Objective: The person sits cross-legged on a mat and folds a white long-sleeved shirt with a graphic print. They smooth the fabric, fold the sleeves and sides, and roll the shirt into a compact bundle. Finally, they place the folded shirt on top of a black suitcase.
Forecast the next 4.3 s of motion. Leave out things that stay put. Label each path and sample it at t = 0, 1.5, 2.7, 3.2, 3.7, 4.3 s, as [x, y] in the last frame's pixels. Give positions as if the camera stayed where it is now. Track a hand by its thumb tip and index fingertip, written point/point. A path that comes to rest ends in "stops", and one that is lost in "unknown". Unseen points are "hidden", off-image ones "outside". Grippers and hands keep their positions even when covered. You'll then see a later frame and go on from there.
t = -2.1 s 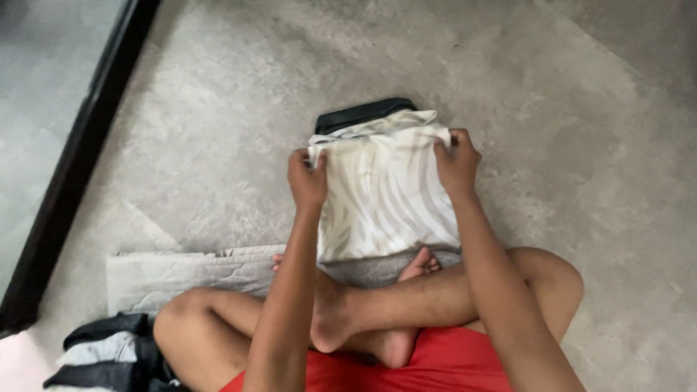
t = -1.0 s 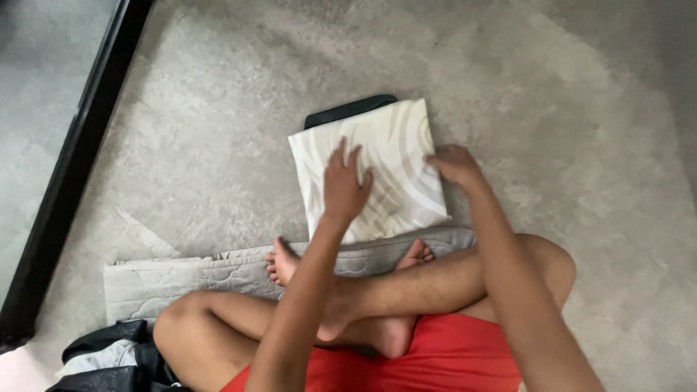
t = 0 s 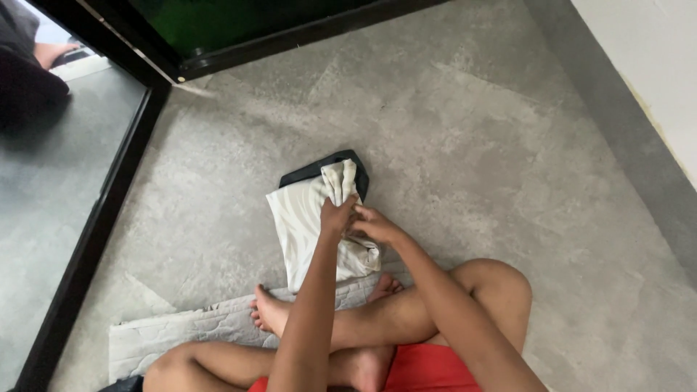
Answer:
cream patterned polo shirt with dark collar: [320, 221] [349, 218] [345, 216] [341, 210] [337, 212] [339, 220]
left hand: [359, 191]/[329, 198] [305, 241]/[296, 248] [284, 193]/[280, 195] [274, 185]/[277, 190] [310, 248]/[301, 260] [310, 269]/[294, 272]
right hand: [346, 227]/[342, 212] [390, 221]/[407, 204] [372, 168]/[382, 163] [377, 156]/[383, 156] [380, 234]/[396, 223] [390, 232]/[401, 222]

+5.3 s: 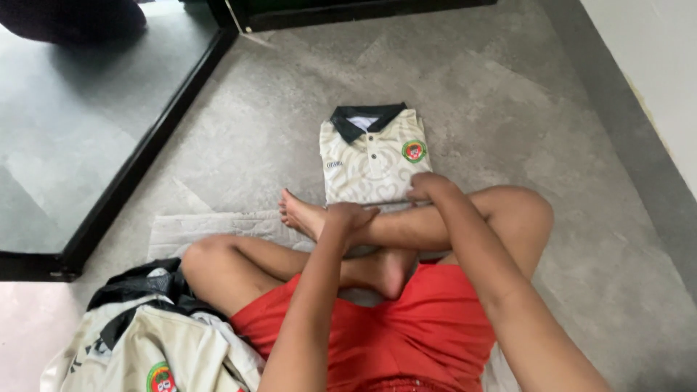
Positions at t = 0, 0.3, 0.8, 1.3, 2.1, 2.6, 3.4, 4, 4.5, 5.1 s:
cream patterned polo shirt with dark collar: [374, 157] [370, 161] [372, 156] [372, 157] [377, 153] [375, 149] [372, 143] [362, 133] [362, 140] [361, 142]
left hand: [377, 207]/[358, 212] [373, 213]/[346, 206] [374, 209]/[362, 210] [400, 216]/[390, 214] [326, 153]/[317, 151] [326, 123]/[323, 128] [329, 138]/[320, 141] [325, 168]/[313, 177] [316, 176]/[308, 186] [321, 174]/[312, 187]
right hand: [403, 196]/[411, 190] [378, 192]/[384, 186] [369, 193]/[377, 187] [390, 195]/[389, 192] [419, 144]/[433, 138] [407, 116]/[412, 120] [399, 131]/[409, 129] [413, 165]/[419, 164] [424, 165]/[428, 171] [416, 172]/[419, 176]

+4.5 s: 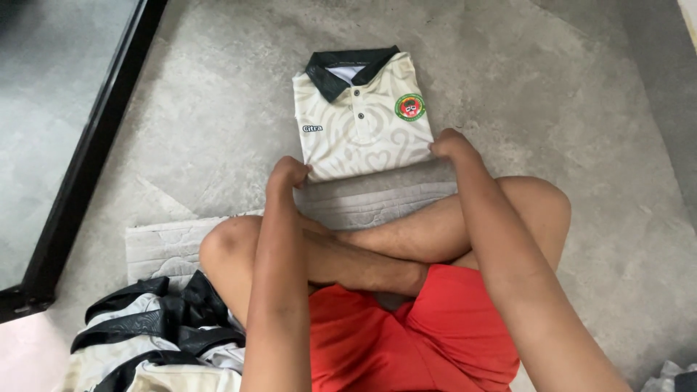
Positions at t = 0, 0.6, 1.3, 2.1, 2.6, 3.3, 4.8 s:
cream patterned polo shirt with dark collar: [362, 115] [360, 119] [361, 119] [362, 124] [362, 131] [361, 133] [364, 126]
left hand: [311, 166]/[301, 176] [317, 165]/[307, 178] [322, 160]/[307, 163] [319, 172]/[307, 176] [327, 132]/[316, 108] [346, 134]/[336, 116] [332, 119]/[329, 110]
right hand: [435, 139]/[439, 146] [427, 151]/[430, 154] [416, 139]/[427, 139] [418, 147]/[429, 144] [395, 117]/[387, 92] [368, 124]/[367, 110] [330, 98]/[336, 99]

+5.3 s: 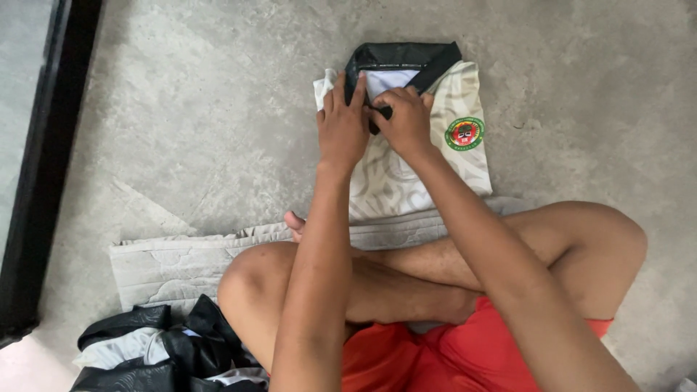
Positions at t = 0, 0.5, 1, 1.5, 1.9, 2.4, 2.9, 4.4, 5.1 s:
left hand: [364, 109]/[362, 77] [362, 113]/[348, 85] [354, 48]/[361, 41] [357, 50]/[357, 49] [360, 52]/[353, 29] [338, 143]/[320, 149] [339, 163]/[329, 164] [334, 111]/[321, 116] [347, 125]/[324, 130]
right hand: [371, 108]/[374, 105] [455, 111]/[453, 92] [436, 44]/[433, 37] [426, 55]/[428, 47] [417, 65]/[420, 37] [472, 141]/[477, 142] [469, 161]/[475, 152] [461, 97]/[484, 82] [461, 113]/[471, 116]

